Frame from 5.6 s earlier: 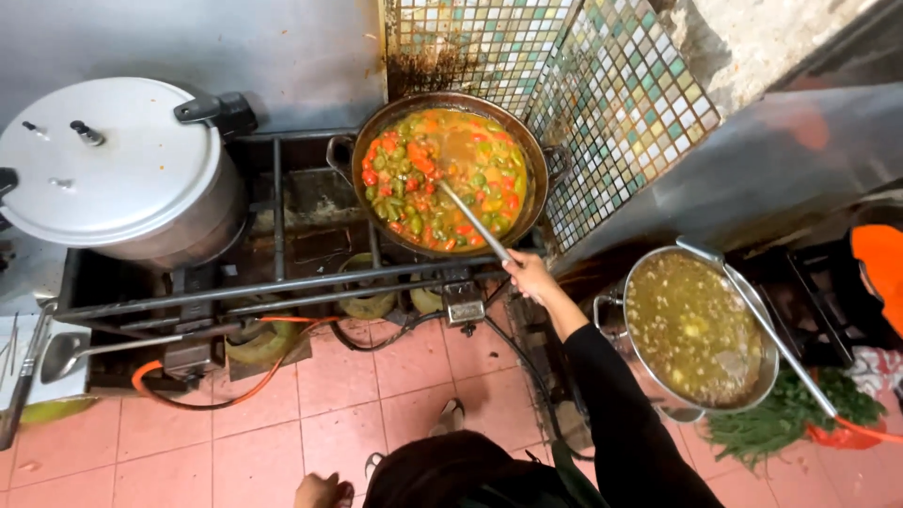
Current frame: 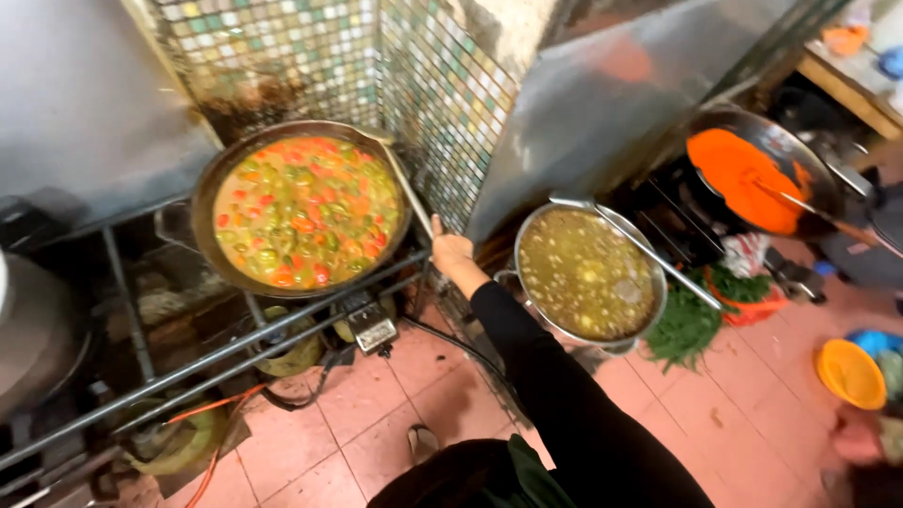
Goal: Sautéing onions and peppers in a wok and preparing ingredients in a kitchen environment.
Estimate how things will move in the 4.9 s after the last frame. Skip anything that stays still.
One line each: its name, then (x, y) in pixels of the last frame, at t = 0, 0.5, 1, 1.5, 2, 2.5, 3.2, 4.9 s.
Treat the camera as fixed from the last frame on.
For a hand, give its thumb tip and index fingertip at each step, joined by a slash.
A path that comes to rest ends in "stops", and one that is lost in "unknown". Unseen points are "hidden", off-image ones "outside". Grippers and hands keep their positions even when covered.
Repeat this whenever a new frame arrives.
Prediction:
long shiny steel spatula: (635, 243) (635, 243) (635, 243) (607, 229) (664, 231) (679, 251) (709, 310) (679, 269)
right hand: (431, 259)/(439, 213) (463, 323)/(469, 273) (666, 302)/(666, 287) (653, 290)/(657, 268) (705, 291)/(712, 282) (727, 281)/(728, 268) (739, 304)/(735, 298) (722, 352)/(713, 319)

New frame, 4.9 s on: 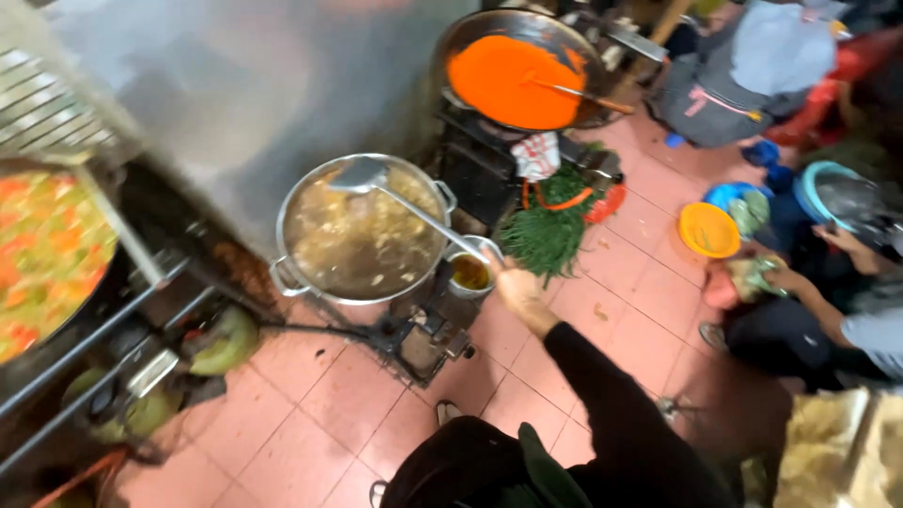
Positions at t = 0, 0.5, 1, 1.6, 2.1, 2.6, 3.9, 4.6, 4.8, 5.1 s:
long shiny steel spatula: (416, 212) (431, 206) (433, 200) (439, 205) hidden hidden hidden hidden hidden hidden
dark red checked cloth: hidden hidden hidden (353, 411) hidden hidden outside stops
right hand: (502, 274)/(484, 246) (449, 250)/(446, 270) (443, 260)/(448, 245) (431, 293)/(460, 248) (714, 479)/(758, 499) outside outside outside outside outside

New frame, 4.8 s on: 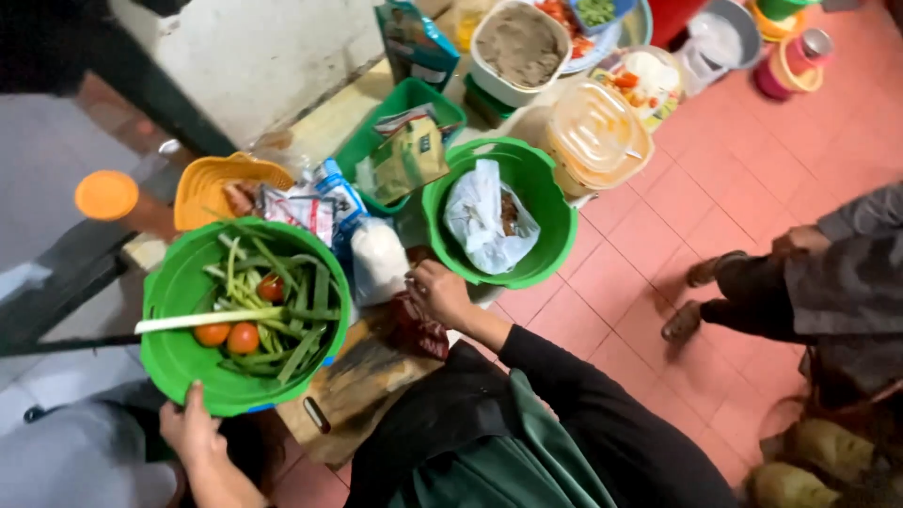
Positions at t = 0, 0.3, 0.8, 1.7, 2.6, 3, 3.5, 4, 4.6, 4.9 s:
green colander of vegetables: (246, 315) (241, 313) (248, 308) (223, 329) (227, 323) (248, 334) (259, 333) (278, 330) (272, 339) (270, 338)
blue plastic basin: (282, 388) (277, 389) (292, 382) (291, 395) (302, 392) (309, 415) (312, 414) (323, 416) stops
orange-red tomato: (212, 332) (208, 329) (211, 333) (206, 359) (185, 366) (200, 380) (210, 374) (218, 362) (226, 398) (234, 390)
orange-red tomato: (243, 337) (241, 336) (245, 336) (243, 354) (225, 358) (237, 374) (240, 373) (243, 372) (262, 415) (272, 408)
dark red tomato: (271, 288) (269, 286) (269, 283) (248, 295) (237, 294) hidden hidden hidden hidden hidden
left hand: (199, 380)/(193, 377) (203, 384)/(198, 377) (236, 385)/(219, 378) (245, 404)/(229, 395) (247, 407)/(229, 403) (261, 420)/(253, 417) (271, 417)/(262, 416) (280, 413)/(266, 408) (277, 421)/(267, 421) (276, 423)/(267, 422)
right hand: (412, 283)/(415, 277) (479, 226)/(487, 209) (437, 242)/(438, 224) (480, 227)/(480, 216) (343, 276)/(341, 262) (252, 317)/(238, 308) (248, 369)/(246, 366) (255, 393)/(226, 352) (288, 416)/(249, 422) (275, 400)/(252, 401)

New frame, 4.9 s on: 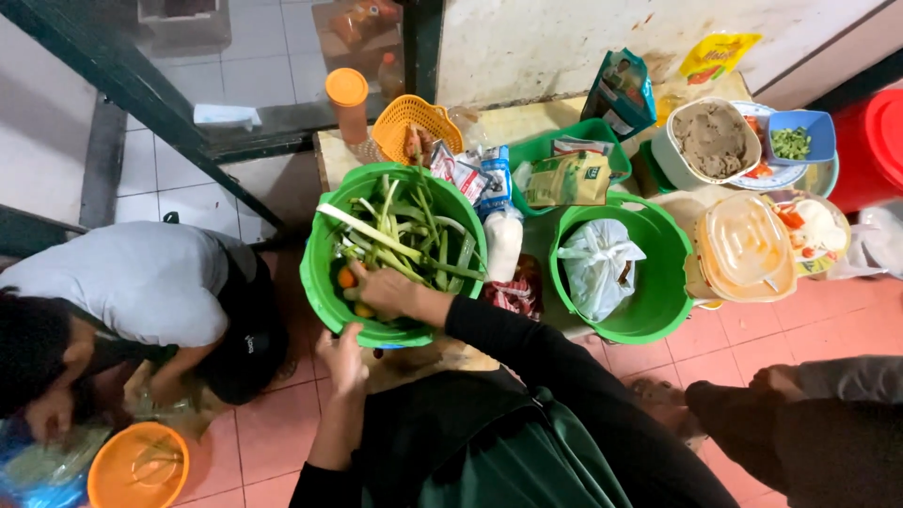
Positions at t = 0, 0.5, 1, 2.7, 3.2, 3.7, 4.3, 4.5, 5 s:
green colander of vegetables: (394, 254) (358, 261) (308, 266) hidden hidden (395, 231) stops
blue plastic basin: (395, 344) (372, 350) (336, 354) hidden hidden (390, 307) stops
yellow cooking oil pouch: (705, 65) (705, 65) (705, 65) (705, 65) (724, 44) outside (388, 427) (362, 466) (376, 477)
orange-red tomato: (347, 277) (376, 214) (328, 217) hidden hidden (416, 195) stops
orange-red tomato: (364, 308) (387, 240) (340, 246) hidden hidden (412, 227) stops
dark red tomato: hidden hidden (378, 246) hidden hidden (461, 225) hidden hidden hidden
left hand: (358, 323)/(351, 318) (332, 331)/(320, 320) (299, 341)/(279, 324) unknown
right hand: (370, 303)/(354, 292) (395, 246)/(385, 216) (502, 317)/(503, 294) (727, 61)/(744, 29) (733, 48)/(730, 51) outside (440, 316)/(440, 319) (413, 363)/(412, 366) (417, 392)/(414, 393)

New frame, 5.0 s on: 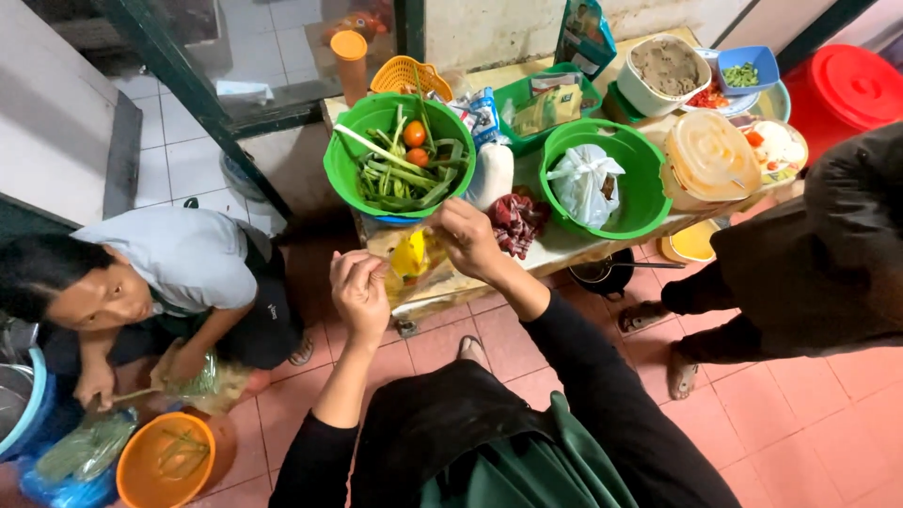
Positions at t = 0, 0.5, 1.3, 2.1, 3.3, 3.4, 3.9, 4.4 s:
yellow cooking oil pouch: (411, 262) (415, 256) (378, 229) (325, 264) (291, 299) (289, 300) (265, 294) (278, 284)
orange-red tomato: (418, 157) (418, 157) (418, 157) (418, 157) (418, 157) (418, 157) (415, 133) (417, 134)
left hand: (384, 261)/(380, 263) (388, 255)/(382, 259) (338, 244)/(336, 249) (359, 293)/(350, 253) (354, 275)/(341, 251) (354, 276)/(340, 251) (342, 272)/(328, 245) (346, 270)/(332, 240)
right hand: (435, 234)/(433, 228) (446, 219)/(448, 216) (412, 190)/(404, 185) (360, 213)/(357, 221) (408, 149)/(402, 144) (409, 146)/(404, 141) (407, 168)/(405, 160) (408, 145)/(414, 131)

